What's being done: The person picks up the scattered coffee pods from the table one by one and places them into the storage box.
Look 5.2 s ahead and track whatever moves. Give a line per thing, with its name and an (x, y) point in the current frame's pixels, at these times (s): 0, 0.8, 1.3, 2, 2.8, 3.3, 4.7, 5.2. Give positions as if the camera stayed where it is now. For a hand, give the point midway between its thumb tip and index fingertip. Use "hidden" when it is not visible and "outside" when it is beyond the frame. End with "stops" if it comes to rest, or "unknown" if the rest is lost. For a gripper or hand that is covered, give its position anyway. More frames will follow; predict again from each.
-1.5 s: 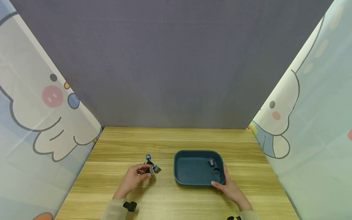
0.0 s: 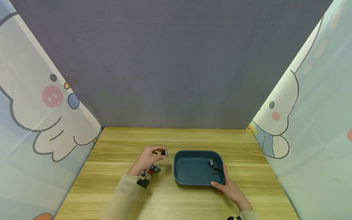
black coffee pod: (165, 153) (180, 152) (186, 151) (194, 153) (202, 155) (204, 160) (205, 165) (203, 167)
left hand: (165, 156) (181, 153) (188, 153) (197, 155) (206, 157) (208, 162) (208, 170) (209, 168)

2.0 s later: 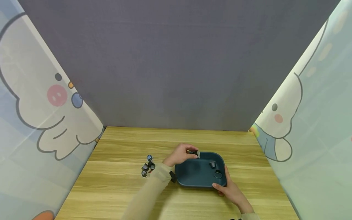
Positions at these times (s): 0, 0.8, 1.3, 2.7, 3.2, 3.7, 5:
black coffee pod: (197, 154) (205, 156) (207, 161) (207, 167) (205, 169) (207, 164) (207, 164)
left hand: (199, 156) (208, 159) (209, 163) (209, 171) (210, 169) (211, 164) (194, 152)

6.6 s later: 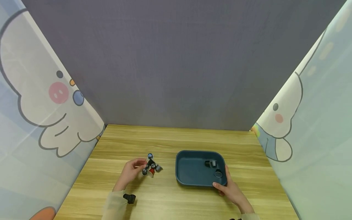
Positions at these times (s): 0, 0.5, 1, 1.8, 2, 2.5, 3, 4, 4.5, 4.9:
dark coffee pod with blue top: (145, 172) (145, 172) (145, 173) (145, 172) (144, 171) (143, 167) (145, 164) (166, 160) (177, 156) (186, 154)
left hand: (143, 166) (143, 173) (144, 176) (143, 175) (142, 174) (141, 170) (143, 166) (166, 162) (177, 158) (187, 155)

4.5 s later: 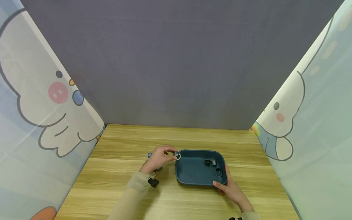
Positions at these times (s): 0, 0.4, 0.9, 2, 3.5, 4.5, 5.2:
dark coffee pod with blue top: (177, 155) (186, 153) (195, 154) (203, 157) (204, 164) stops
left hand: (177, 157) (187, 154) (197, 156) (205, 159) (206, 167) (209, 160) (205, 154)

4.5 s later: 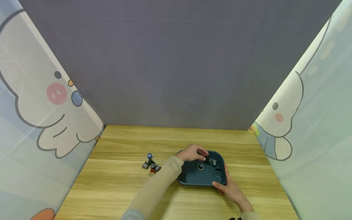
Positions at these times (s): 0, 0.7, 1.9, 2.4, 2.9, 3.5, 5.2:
left hand: (208, 160) (205, 155) (181, 153) (171, 155) (159, 159) (153, 172) (152, 173)

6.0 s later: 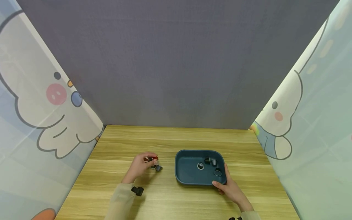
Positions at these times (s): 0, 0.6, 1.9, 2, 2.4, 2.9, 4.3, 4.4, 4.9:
red coffee pod: (156, 160) (165, 152) (187, 151) (188, 151) (194, 151) (199, 152) (209, 165) stops
left hand: (156, 162) (166, 155) (189, 152) (191, 152) (196, 153) (202, 154) (213, 167) stops

